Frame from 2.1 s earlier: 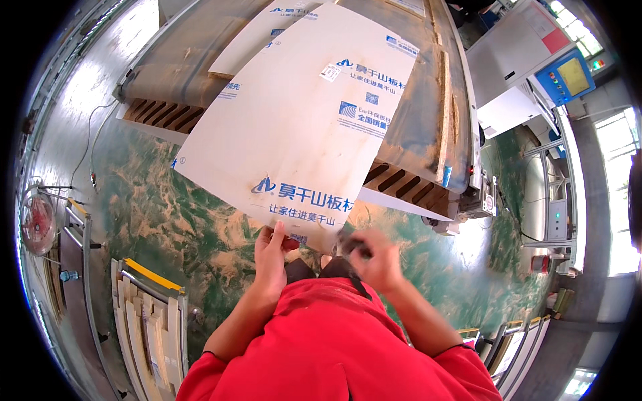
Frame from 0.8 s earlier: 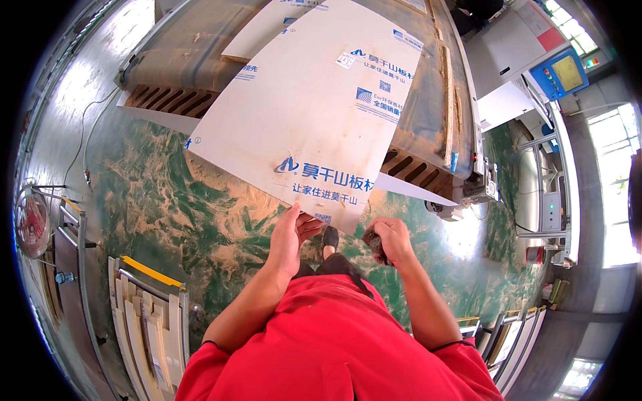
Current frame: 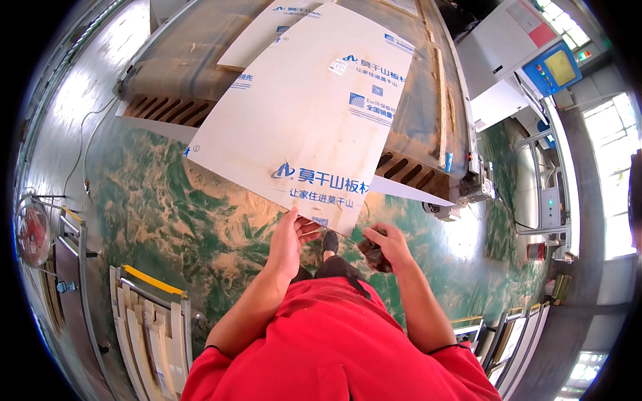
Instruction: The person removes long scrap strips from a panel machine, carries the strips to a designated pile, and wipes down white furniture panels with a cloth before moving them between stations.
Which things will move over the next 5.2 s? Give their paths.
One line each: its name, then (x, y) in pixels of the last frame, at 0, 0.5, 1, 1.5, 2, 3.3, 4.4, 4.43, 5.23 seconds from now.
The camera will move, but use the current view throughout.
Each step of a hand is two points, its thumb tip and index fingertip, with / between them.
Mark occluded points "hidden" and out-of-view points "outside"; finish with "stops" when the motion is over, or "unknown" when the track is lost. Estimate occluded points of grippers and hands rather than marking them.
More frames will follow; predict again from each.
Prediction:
dark gray wiping cloth: (374, 253) (378, 251) (369, 228) (381, 229) (348, 240) (220, 179) (178, 163) (170, 160) (264, 209)
left hand: (292, 208)/(309, 211) (292, 209)/(310, 211) (251, 212)/(271, 213) (182, 167)/(203, 168) (191, 116)/(204, 130) (202, 144)/(208, 146) (203, 141)/(209, 154) (203, 141)/(210, 155) (207, 137)/(215, 150)
right hand: (364, 229)/(367, 236) (372, 226)/(371, 232) (365, 204)/(362, 207) (388, 207)/(385, 208) (351, 233)/(360, 236) (215, 190)/(227, 183) (179, 174)/(185, 163) (173, 170)/(178, 159) (262, 217)/(269, 211)

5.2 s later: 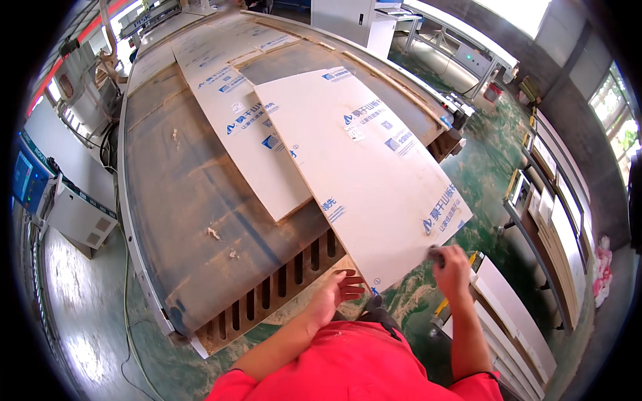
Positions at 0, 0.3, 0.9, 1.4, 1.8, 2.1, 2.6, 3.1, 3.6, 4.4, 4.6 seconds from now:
white panel with blue logos: (366, 160) (366, 160) (373, 162) (400, 154) (393, 153) (393, 160) (396, 166) (397, 171) stops
dark gray wiping cloth: (436, 256) (455, 267) (420, 272) (462, 250) (468, 249) (471, 255) (473, 262) (474, 266) stops
left hand: (342, 274)/(356, 274) (328, 265)/(343, 265) (339, 245)/(345, 251) (409, 240)/(416, 245) (398, 240)/(400, 249) (341, 139)/(343, 147) (297, 88)/(293, 88) (298, 81)/(293, 86) (294, 83)/(291, 86) (316, 74)/(311, 77) (324, 74)/(318, 78)
right hand: (441, 260)/(441, 252) (463, 260)/(457, 253) (427, 265)/(415, 244) (470, 244)/(458, 226) (475, 241)/(463, 230) (475, 238)/(468, 238) (477, 241)/(475, 245) (477, 248)/(479, 252) stops

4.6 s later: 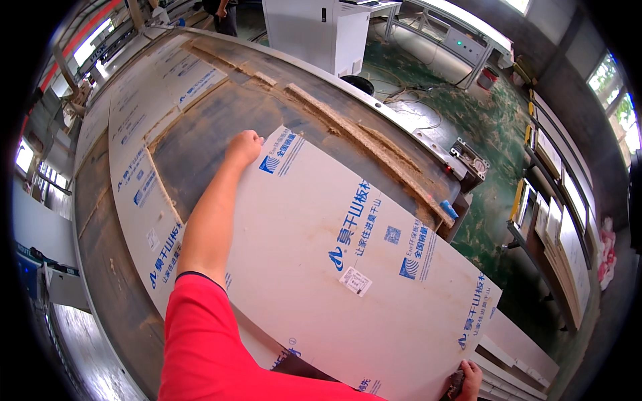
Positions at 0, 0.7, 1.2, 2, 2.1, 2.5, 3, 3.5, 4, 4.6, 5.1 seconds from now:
white panel with blue logos: (371, 287) (371, 289) (368, 284) (368, 285) (376, 285) (465, 286) (509, 321) (510, 285) (524, 193) (532, 143) (548, 144)
dark gray wiping cloth: (455, 384) (454, 385) (452, 385) (432, 368) (431, 369) (463, 352) (473, 397) (484, 382) (537, 277) (563, 197) (568, 197)
left hand: (261, 136)/(256, 142) (277, 118)/(270, 122) (262, 106)/(253, 124) (209, 128)/(203, 149) (201, 113)/(196, 135) (336, 13)/(318, 63) (522, 187)/(499, 185) (499, 178)/(484, 181) (481, 103)/(468, 109) (476, 78)/(471, 89) (514, 85)/(509, 91)
right hand: (464, 361)/(463, 367) (463, 363)/(461, 367) (463, 366)/(458, 365) (439, 351)/(436, 354) (438, 350)/(435, 355) (476, 336)/(469, 340) (484, 386)/(478, 389) (492, 372)/(489, 373) (540, 268)/(537, 269) (562, 190)/(560, 192) (569, 192)/(567, 195)

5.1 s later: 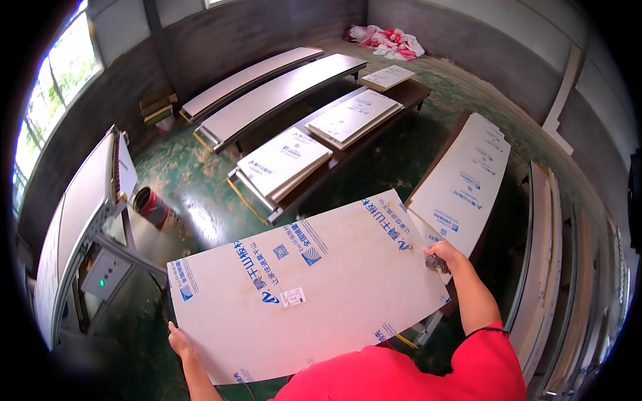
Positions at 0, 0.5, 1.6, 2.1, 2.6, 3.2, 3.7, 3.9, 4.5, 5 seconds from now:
white panel with blue logos: (311, 288) (325, 199) (388, 131) (380, 116) (361, 117) (358, 125) (357, 125) (355, 117) stops
dark gray wiping cloth: (435, 263) (430, 215) (459, 147) (433, 104) (398, 98) (392, 104) (395, 107) (382, 102) (360, 100) (361, 99)
left hand: (170, 319)/(184, 326) (198, 197)/(202, 211) (304, 119)/(303, 132) (313, 128)/(314, 141) (314, 140)/(317, 152) (318, 148)/(319, 159) (338, 142)/(327, 143) (344, 130)/(330, 127) stops
right hand: (423, 249)/(425, 255) (422, 201)/(424, 208) (453, 141)/(455, 144) (427, 102)/(431, 105) (392, 96)/(394, 98) (385, 103)/(387, 105) (388, 105)/(390, 106) (375, 100)/(376, 100) (355, 101)/(356, 101) (354, 100)/(356, 100)

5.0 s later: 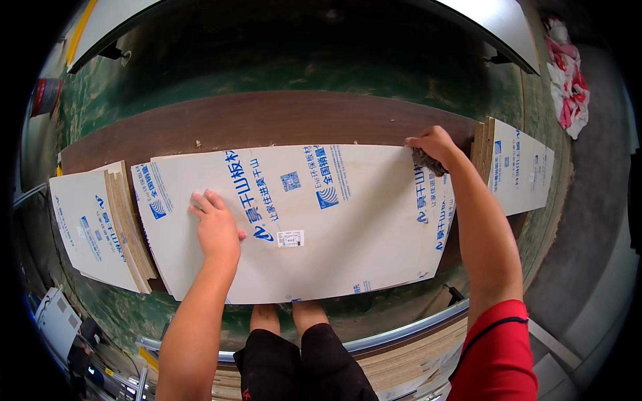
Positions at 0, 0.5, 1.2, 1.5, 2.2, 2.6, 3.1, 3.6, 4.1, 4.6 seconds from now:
dark gray wiping cloth: (427, 160) (436, 142) (454, 167) (454, 171) (458, 165) (443, 159) (384, 161) (383, 150) (332, 132) (308, 148)
right hand: (413, 141)/(417, 143) (428, 114)/(432, 122) (451, 148)/(449, 146) (450, 150)/(448, 149) (459, 145)/(458, 144) (440, 132)/(444, 139) (367, 142)/(364, 138) (367, 133)/(367, 131) (304, 106)/(309, 98) (289, 126)/(290, 128)

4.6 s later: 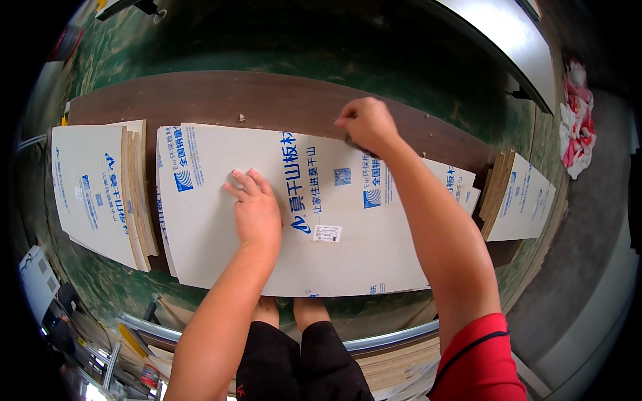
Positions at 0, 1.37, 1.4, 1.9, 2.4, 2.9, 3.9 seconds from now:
dark gray wiping cloth: (360, 146) (399, 379) (400, 379) hidden hidden hidden hidden
left hand: (264, 209)/(249, 172) (229, 368)/(232, 369) (231, 368)/(238, 368) (205, 380)/(211, 364) (182, 355)/(192, 354) (123, 344)/(128, 341) (96, 348)/(98, 345)
right hand: (347, 121)/(345, 122) (387, 367)/(390, 367) (389, 365)/(392, 365) (393, 279)/(413, 301) (145, 292)/(156, 305) (83, 240)/(86, 241) (44, 272)/(46, 273)

